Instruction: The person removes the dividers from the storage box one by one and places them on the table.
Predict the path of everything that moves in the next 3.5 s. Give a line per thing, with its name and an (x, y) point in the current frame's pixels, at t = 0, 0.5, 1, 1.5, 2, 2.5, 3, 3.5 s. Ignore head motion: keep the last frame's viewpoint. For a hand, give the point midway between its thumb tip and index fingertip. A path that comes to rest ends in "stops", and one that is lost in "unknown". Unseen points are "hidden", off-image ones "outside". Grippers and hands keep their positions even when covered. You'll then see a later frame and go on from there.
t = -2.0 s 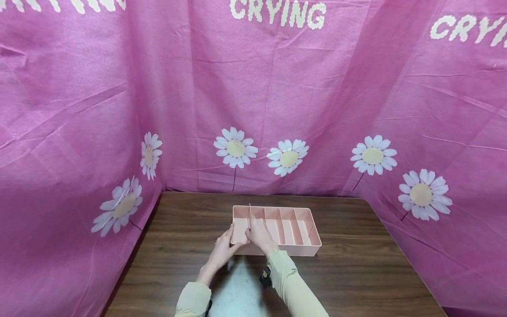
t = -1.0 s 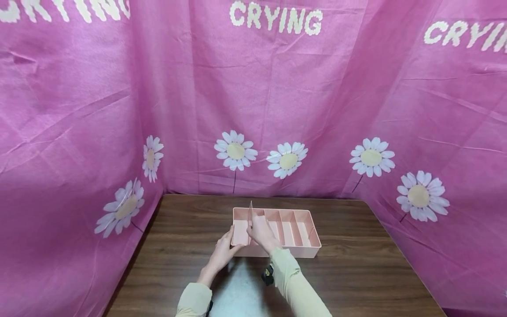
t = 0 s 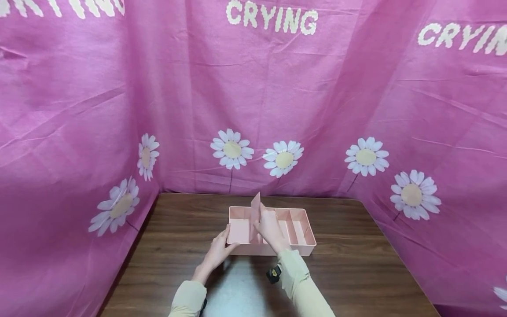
pink plastic divider: (269, 219) (294, 221) (335, 254) (346, 285) (342, 292) stops

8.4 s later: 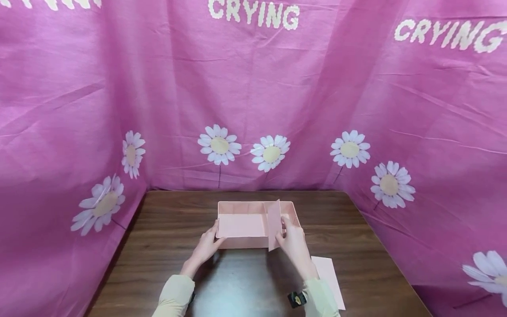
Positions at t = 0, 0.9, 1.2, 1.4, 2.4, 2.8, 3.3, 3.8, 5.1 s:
pink plastic divider: (274, 225) (285, 271) (283, 273) (283, 273) (281, 274) stops
right hand: (288, 226) (299, 274) (298, 277) (297, 278) (296, 278) (295, 280) (289, 290) (290, 291) (290, 294)

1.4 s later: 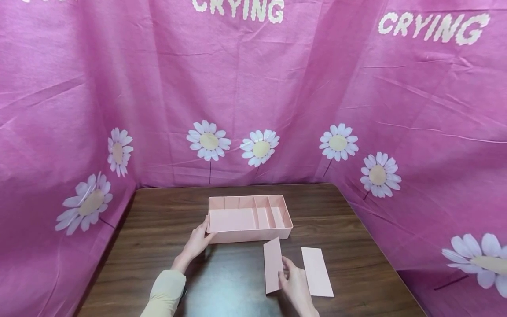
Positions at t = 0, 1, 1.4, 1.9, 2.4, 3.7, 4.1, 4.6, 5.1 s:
right hand: (287, 269) (286, 270) (285, 271) (279, 281) (280, 282) (280, 285) (280, 286) (279, 270) (270, 224)

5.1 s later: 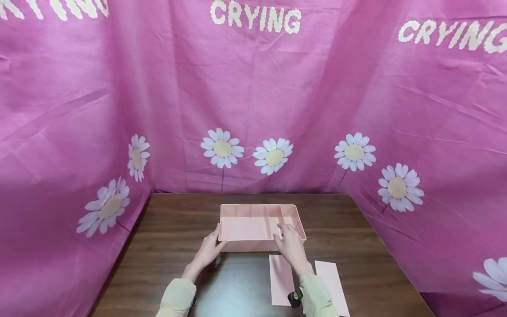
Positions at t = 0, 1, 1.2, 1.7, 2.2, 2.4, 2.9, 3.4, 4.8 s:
right hand: (282, 234) (274, 231) (274, 232) (275, 231) (276, 229) (276, 229) (277, 226) (277, 225) (279, 222)

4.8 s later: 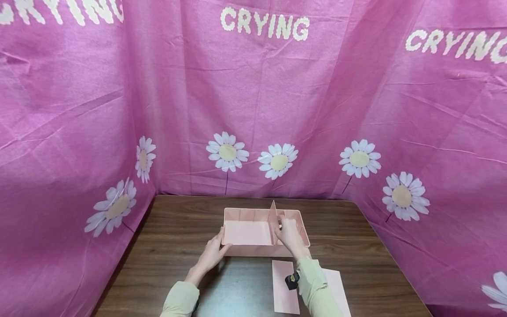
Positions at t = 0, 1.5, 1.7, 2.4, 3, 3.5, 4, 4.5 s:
pink plastic divider: (273, 221) (272, 225) (269, 232) (260, 272) (254, 286) (253, 287) (252, 289) (251, 291)
right hand: (283, 227) (284, 230) (282, 238) (272, 278) (266, 293) (261, 307) (261, 310) (262, 315)

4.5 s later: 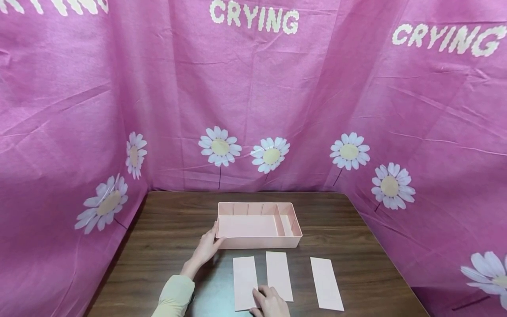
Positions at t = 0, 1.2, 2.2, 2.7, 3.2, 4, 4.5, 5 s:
right hand: (256, 305) (268, 266) unknown

